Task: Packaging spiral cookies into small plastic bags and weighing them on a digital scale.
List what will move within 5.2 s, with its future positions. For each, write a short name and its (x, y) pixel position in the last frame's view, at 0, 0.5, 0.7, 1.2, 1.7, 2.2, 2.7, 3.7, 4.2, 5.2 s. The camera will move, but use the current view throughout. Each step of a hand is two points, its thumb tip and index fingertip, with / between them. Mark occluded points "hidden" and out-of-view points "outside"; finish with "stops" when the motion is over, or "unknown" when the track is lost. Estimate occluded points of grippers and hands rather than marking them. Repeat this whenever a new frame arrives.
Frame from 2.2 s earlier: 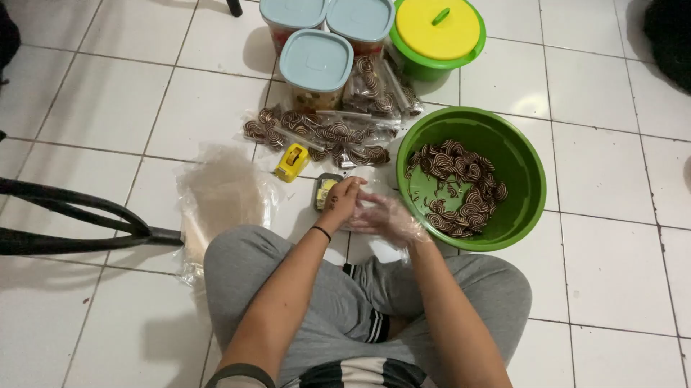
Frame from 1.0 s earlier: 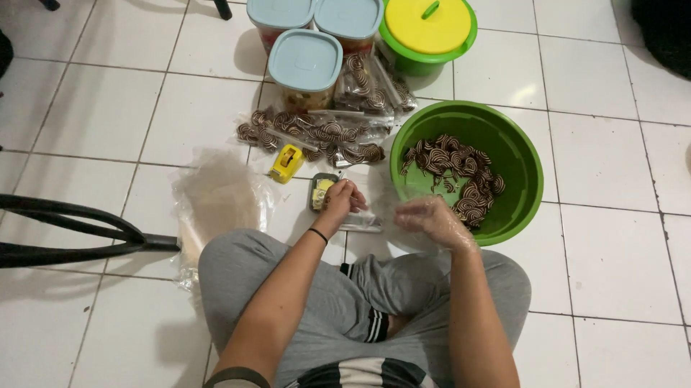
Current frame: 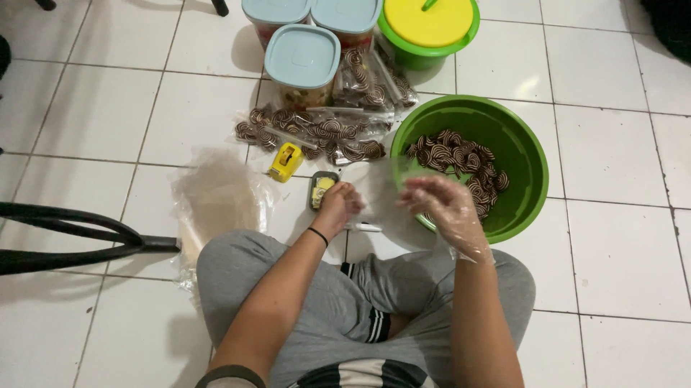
clear plastic bag: (383, 194) (371, 187) (371, 187) (373, 191) (378, 189) (381, 187) (378, 189) (378, 192) (379, 191) (388, 176)
small handful of spiral cookies: hidden hidden hidden hidden hidden (414, 179) (414, 183) (378, 188) (363, 195) (362, 181)
left hand: (348, 184)/(352, 188) (347, 184)/(353, 184) (347, 184)/(354, 183) (355, 188)/(359, 189) (354, 188)/(362, 190) (353, 189)/(358, 187) (352, 190)/(357, 189) (360, 171)/(360, 186) (363, 171)/(361, 178) (366, 178)/(366, 176)
right hand: (414, 191)/(405, 181) (415, 227)/(404, 204) (404, 211)/(406, 196) (409, 172)/(415, 143) (420, 173)/(427, 173) (415, 195)/(414, 186) (410, 179)/(405, 167) (383, 199)/(374, 173) (390, 199)/(381, 185) (416, 155)/(409, 148)

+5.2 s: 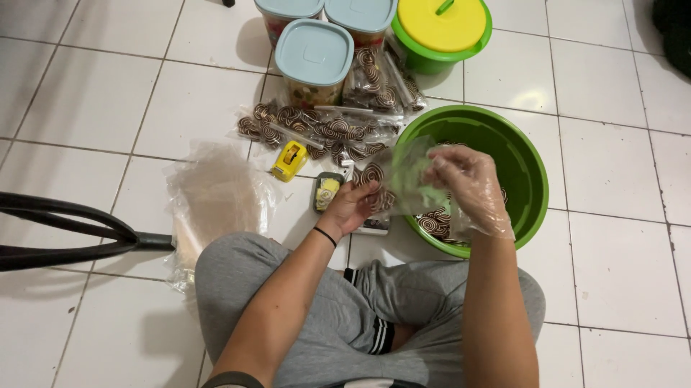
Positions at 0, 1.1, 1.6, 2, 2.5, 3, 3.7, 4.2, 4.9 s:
clear plastic bag: (399, 181) (398, 167) (393, 179) (386, 178) (388, 177) (389, 180) (389, 178) (387, 174) (401, 178)
small handful of spiral cookies: (373, 185) (372, 176) (360, 176) (354, 174) (358, 177) (358, 177) (359, 172) (356, 169) (383, 199)
spiral cookie: hidden hidden hidden hidden hidden (438, 148) (411, 168) (362, 195) (417, 213)
left hand: (374, 181)/(374, 179) (379, 187)/(375, 181) (350, 164)/(361, 176) (337, 161)/(350, 178) (339, 162)/(357, 180) (337, 161)/(357, 180) (339, 157)/(360, 178) (336, 157)/(358, 167) (341, 171)/(357, 158)
right hand: (433, 163)/(426, 155) (421, 175)/(419, 178) (418, 214)/(415, 211) (436, 177)/(429, 165) (418, 214)/(417, 201) (436, 160)/(432, 149) (408, 186)/(413, 173) (421, 151)/(422, 153) (435, 188)/(435, 174)

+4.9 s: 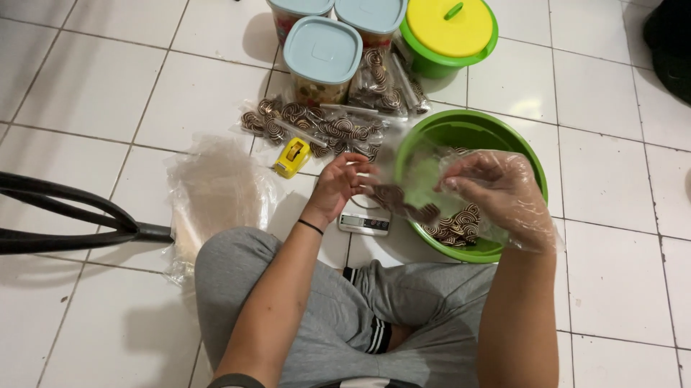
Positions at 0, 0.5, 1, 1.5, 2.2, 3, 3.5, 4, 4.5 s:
clear plastic bag: (410, 178) (386, 166) (370, 171) (360, 153) (372, 179) (365, 175) (365, 175) (360, 175) (362, 182)
small handful of spiral cookies: (391, 198) (369, 203) (358, 202) (344, 182) (357, 198) (354, 193) (354, 193) (349, 194) (353, 201)
spiral cookie: (425, 213) (399, 202) (386, 209) (375, 177) (388, 201) (380, 188) (380, 188) (378, 197) (377, 206)
left hand: (348, 169)/(363, 158) (372, 186)/(375, 186) (357, 177)/(365, 186) (337, 157)/(341, 165) (355, 177)/(356, 180) (336, 181)/(330, 179) (338, 185)/(331, 182) (342, 188)/(337, 185) (352, 191)/(333, 183)
right hand: (444, 189)/(444, 175) (435, 203)/(431, 142) (381, 195)/(384, 186) (396, 207)/(408, 183) (399, 186)/(403, 185) (376, 219)/(382, 221) (384, 237)/(381, 231) (364, 183)/(372, 168) (386, 179)/(376, 181)

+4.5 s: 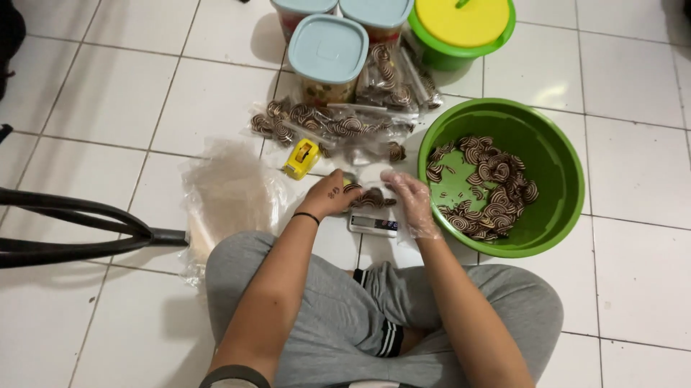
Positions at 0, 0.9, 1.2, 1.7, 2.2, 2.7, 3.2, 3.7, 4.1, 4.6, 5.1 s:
clear plastic bag: (370, 178) (387, 202) (388, 211) (396, 218) (389, 212) (361, 169) (339, 128) (334, 127) (331, 127) (341, 137) (361, 157)
small handful of spiral cookies: (362, 197) (367, 213) (366, 224) (372, 217) (377, 211) (345, 164) (296, 132) (294, 127) (292, 126) (300, 134) (330, 154)
spiral cookie: (385, 202) (388, 227) (377, 243) hidden hidden hidden hidden hidden hidden hidden (334, 183)
small yellow label: hidden hidden hidden hidden hidden hidden hidden hidden hidden (409, 118) (348, 171)
left hand: (360, 187)/(342, 179) (370, 185)/(372, 189) (375, 200)/(376, 205) (395, 201)/(376, 213) (368, 206)/(358, 217) (321, 134)/(336, 150) (286, 121)/(305, 126) (272, 114)/(297, 126) (270, 113)/(295, 125) (279, 125)/(302, 128) (319, 139)/(331, 153)
right hand: (394, 174)/(384, 176) (420, 186)/(438, 179) (410, 204)/(409, 196) (388, 219)/(396, 220) (405, 206)/(409, 210) (376, 145)/(385, 147) (386, 98)/(383, 107) (340, 182)/(348, 184) (341, 184)/(353, 175) (420, 118)/(428, 124) (339, 169)/(352, 167)

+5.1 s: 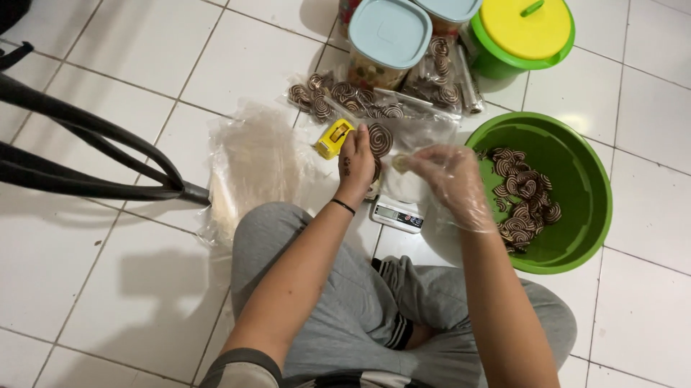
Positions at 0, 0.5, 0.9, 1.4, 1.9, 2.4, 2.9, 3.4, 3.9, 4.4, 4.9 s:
clear plastic bag: (408, 151) (406, 161) (409, 161) (411, 161) (410, 161) (408, 161) (409, 152) (419, 154) (447, 191) (443, 196) (435, 214)
small handful of spiral cookies: (378, 142) (381, 145) (387, 143) (387, 141) (386, 139) (385, 140) (377, 135) (389, 147) (414, 200) (414, 204) (406, 222)
spiral cookie: (374, 172) (374, 183) (378, 180) (377, 186) (376, 184) (374, 186) (374, 182) (400, 188) (446, 226) (447, 232) (448, 239)
small yellow label: (401, 163) (389, 164) (395, 160) (398, 161) (396, 164) (389, 167) (391, 169) (393, 171) (429, 215) (429, 220) (427, 232)
left hand: (363, 124)/(370, 141) (365, 124)/(364, 133) (385, 132)/(383, 142) (403, 152)/(391, 142) (406, 149)/(393, 143) (405, 144)/(393, 146) (391, 132)/(382, 142) (385, 135)/(388, 136) (426, 176)/(426, 183) (419, 167)/(396, 194) (417, 182)/(425, 181)
right hand: (393, 159)/(404, 160) (380, 159)/(391, 164) (390, 154)/(402, 160) (399, 158)/(407, 164) (406, 166)/(410, 171) (398, 167)/(403, 170) (434, 167)/(430, 148) (444, 167)/(439, 165) (459, 196)/(453, 188) (469, 195)/(460, 196) (457, 203)/(452, 200)

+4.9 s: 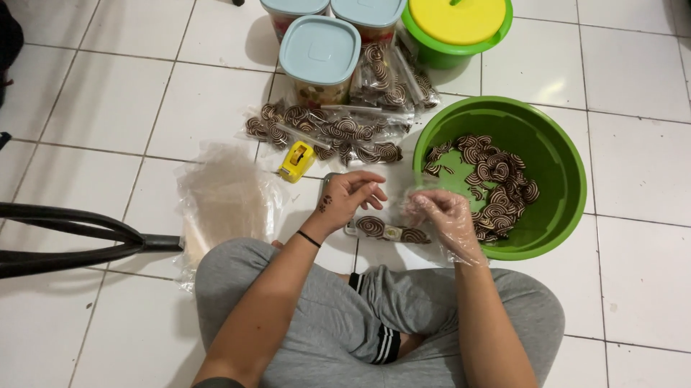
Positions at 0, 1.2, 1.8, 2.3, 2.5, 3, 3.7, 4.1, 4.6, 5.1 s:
clear plastic bag: (397, 213) (388, 211) (383, 213) (385, 209) (387, 204) (391, 220) (385, 213) (383, 211) (385, 207) (386, 214)
small handful of spiral cookies: (371, 226) (366, 218) (358, 220) (364, 217) (366, 207) (365, 212) (364, 220) (362, 219) (365, 212) (364, 221)
spiral cookie: (415, 236) (399, 224) (385, 228) (401, 225) (401, 226) (400, 227) (398, 229) (397, 228) (400, 219) (406, 232)
small yellow label: (393, 233) hidden hidden (383, 224) (383, 225) (381, 226) (380, 227) (379, 227) (382, 218) (385, 229)
left hand: (374, 186)/(382, 183) (372, 203)/(375, 196) (371, 196)/(378, 193) (360, 186)/(372, 181) (362, 194)/(371, 184) (374, 211)/(381, 209) (366, 193)/(374, 184) (365, 185)/(374, 180) (369, 192)/(373, 184) (366, 187)/(371, 179)
right hand: (416, 199)/(412, 197) (413, 204)/(414, 187) (407, 207)/(406, 205) (424, 201)/(420, 194) (431, 202)/(424, 193) (405, 211)/(402, 199) (417, 204)/(416, 195) stops

